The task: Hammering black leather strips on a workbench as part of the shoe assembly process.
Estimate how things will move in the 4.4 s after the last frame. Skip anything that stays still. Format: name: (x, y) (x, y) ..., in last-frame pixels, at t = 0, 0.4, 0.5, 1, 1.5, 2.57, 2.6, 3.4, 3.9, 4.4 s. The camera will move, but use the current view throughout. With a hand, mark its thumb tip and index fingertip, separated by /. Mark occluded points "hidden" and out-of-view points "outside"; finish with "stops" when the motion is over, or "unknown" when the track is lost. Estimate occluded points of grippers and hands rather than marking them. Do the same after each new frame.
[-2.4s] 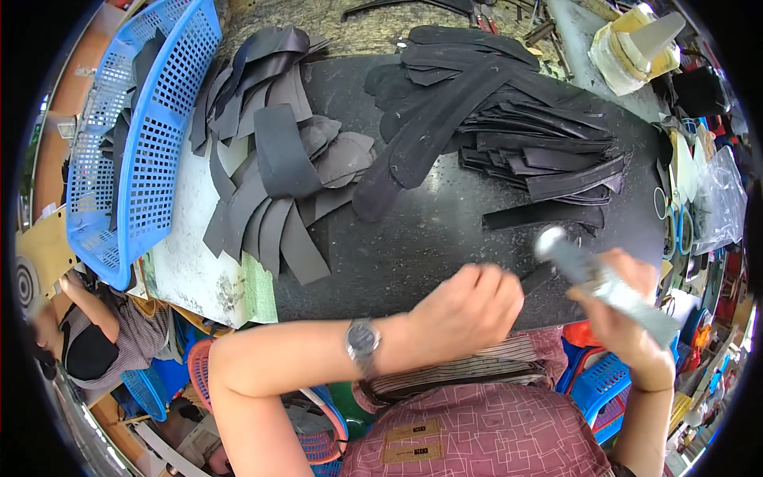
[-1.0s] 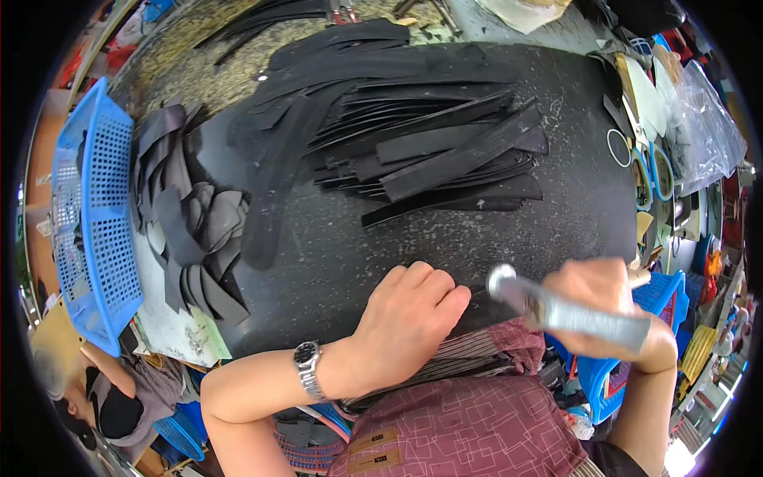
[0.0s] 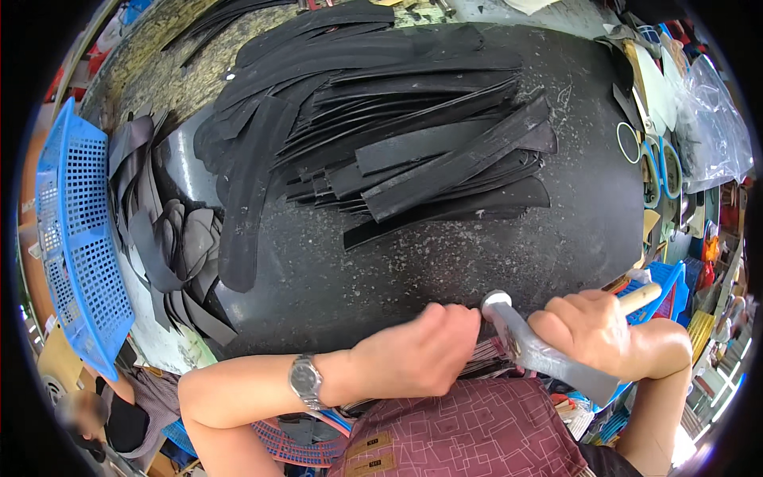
metal hammer with wooden handle: (546, 357) (538, 358) (523, 361) (487, 360) (439, 373) (393, 381) (386, 382) (387, 383) (397, 378) (376, 384)
black leather strip: (417, 312) (396, 322) (417, 315) (405, 335) (379, 349) (350, 357) (351, 358) (350, 357) (343, 359) (359, 355)
left hand: (447, 347)/(462, 313) (423, 350)/(441, 317) (413, 352)/(430, 318) (378, 356)/(389, 329) (348, 366)/(357, 339) (341, 374)/(331, 354) (343, 373)/(334, 354) (343, 370)/(329, 354) (333, 370)/(327, 357) (366, 387)/(358, 357)
right hand: (547, 343)/(551, 327) (534, 350)/(529, 330) (531, 351)/(524, 334) (498, 356)/(479, 335) (452, 364)/(431, 348) (399, 375)/(368, 355) (398, 374)/(367, 353) (393, 370)/(361, 358) (404, 366)/(375, 351) (385, 373)/(357, 359)

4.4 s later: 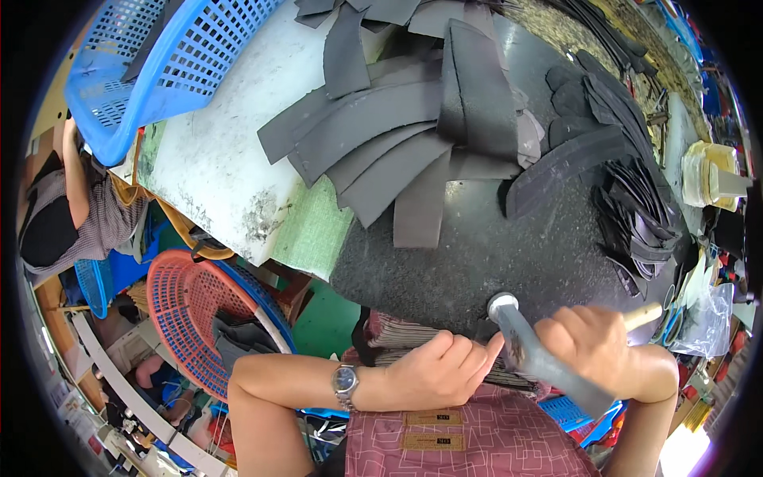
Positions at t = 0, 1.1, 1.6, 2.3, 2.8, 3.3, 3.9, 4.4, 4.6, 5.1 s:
metal hammer with wooden handle: (540, 361) (598, 385) (600, 370) (582, 377) (572, 376) (560, 375) (536, 377) (517, 380) (509, 380) (606, 343)
black leather strip: (489, 332) (563, 346) (543, 326) (545, 343) (527, 339) (510, 338) (521, 331) (515, 333) (511, 331) (540, 321)
left hand: (469, 364)/(492, 334) (563, 336)/(601, 314) (558, 341)/(576, 326) (534, 347)/(556, 327) (500, 348)/(528, 326) (470, 348)/(498, 324) (446, 357)/(467, 328) (435, 352)/(464, 324) (436, 359)/(470, 332) (518, 311)/(539, 296)
right hand: (546, 355)/(546, 334) (585, 387)/(599, 369) (601, 365)/(616, 353) (585, 374)/(598, 362) (573, 374)/(586, 361) (559, 373)/(571, 354) (540, 367)/(550, 352) (528, 375)/(535, 358) (521, 371)/(534, 358) (578, 342)/(596, 324)

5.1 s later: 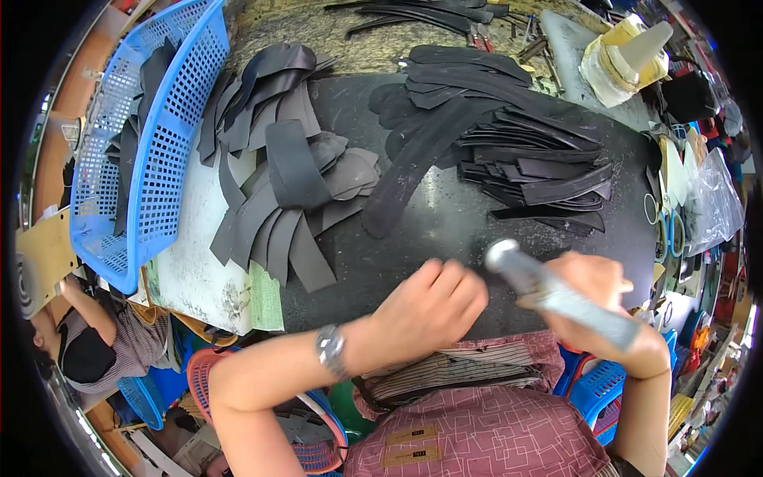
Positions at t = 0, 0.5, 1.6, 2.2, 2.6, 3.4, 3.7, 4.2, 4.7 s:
metal hammer with wooden handle: (560, 297) (587, 327) (588, 345) (574, 349) (556, 349) (524, 342) (504, 351) (504, 347) (500, 353)
black leather strip: (494, 303) (541, 237) stops
black leather strip: (417, 157) (428, 112) (486, 309) (479, 305) (500, 320) (467, 330) stops
left hand: (458, 303)/(470, 282) (437, 110)/(424, 95) (531, 323)/(545, 310) (502, 332)/(520, 307) (477, 328)/(498, 308) (427, 352)/(435, 321) (432, 346)/(435, 320) (433, 347)/(433, 326) (429, 343)/(430, 320)
right hand: (528, 309)/(536, 284) (574, 327)/(581, 309) (592, 345)/(602, 331) (580, 337)/(587, 326) (568, 340)/(568, 322) (530, 335)/(525, 316) (511, 337)/(504, 318) (510, 341)/(499, 319) (512, 342)/(503, 325)

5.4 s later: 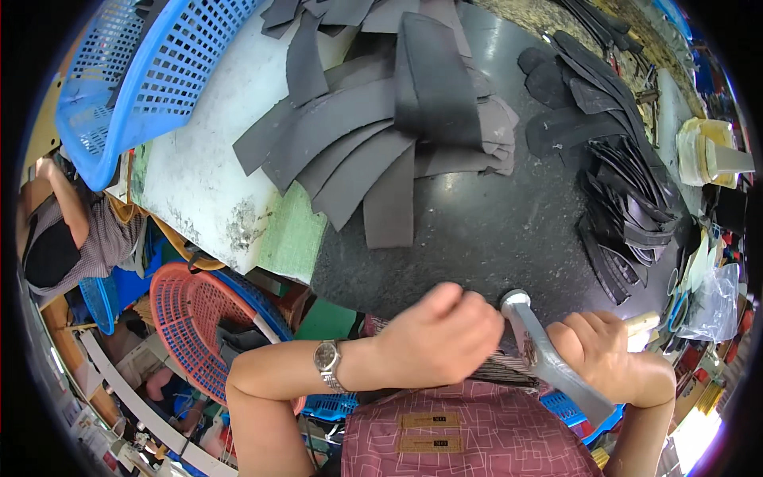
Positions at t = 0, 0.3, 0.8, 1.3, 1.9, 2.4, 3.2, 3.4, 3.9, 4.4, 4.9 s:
metal hammer with wooden handle: (551, 364) (566, 359) (552, 370) (540, 390) (550, 374) (544, 379) (569, 351) (563, 371) (585, 378) (585, 376) (579, 378)
black leather strip: (505, 334) (503, 335) (501, 335) (500, 349) (498, 340) (496, 343) (518, 343) (512, 339) (533, 290) (530, 307) (527, 309)
left hand: (473, 336)/(489, 317) (467, 344)/(487, 327) (466, 343)/(492, 327) (473, 354)/(483, 331) (468, 351)/(479, 331) (470, 350)/(478, 333) (487, 346)/(497, 325) (527, 349)/(540, 328) (561, 331)/(581, 316) (543, 344)/(560, 324) (530, 346)/(553, 330)
right hand: (552, 358)/(552, 335) (558, 356)/(558, 329) (547, 372)/(553, 346) (543, 378)/(547, 356) (542, 372)/(552, 350) (548, 372)/(552, 353) (557, 358)/(563, 336) (551, 374)/(559, 356) (579, 380)/(592, 365) (590, 375)/(602, 363) (585, 374)/(597, 361)

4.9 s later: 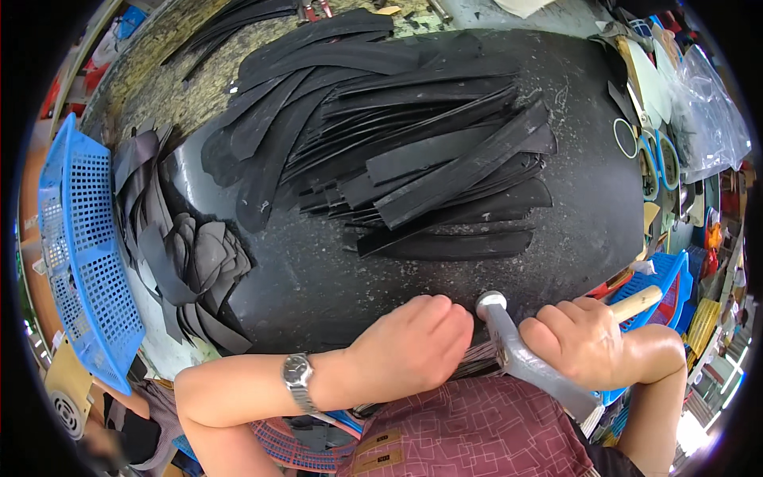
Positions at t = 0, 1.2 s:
metal hammer with wooden handle: (525, 360) (464, 380)
black leather strip: (411, 320) (396, 351)
left hand: (442, 351)/(459, 324) (364, 376)/(370, 353)
right hand: (540, 348)/(543, 331) (471, 372)/(457, 356)

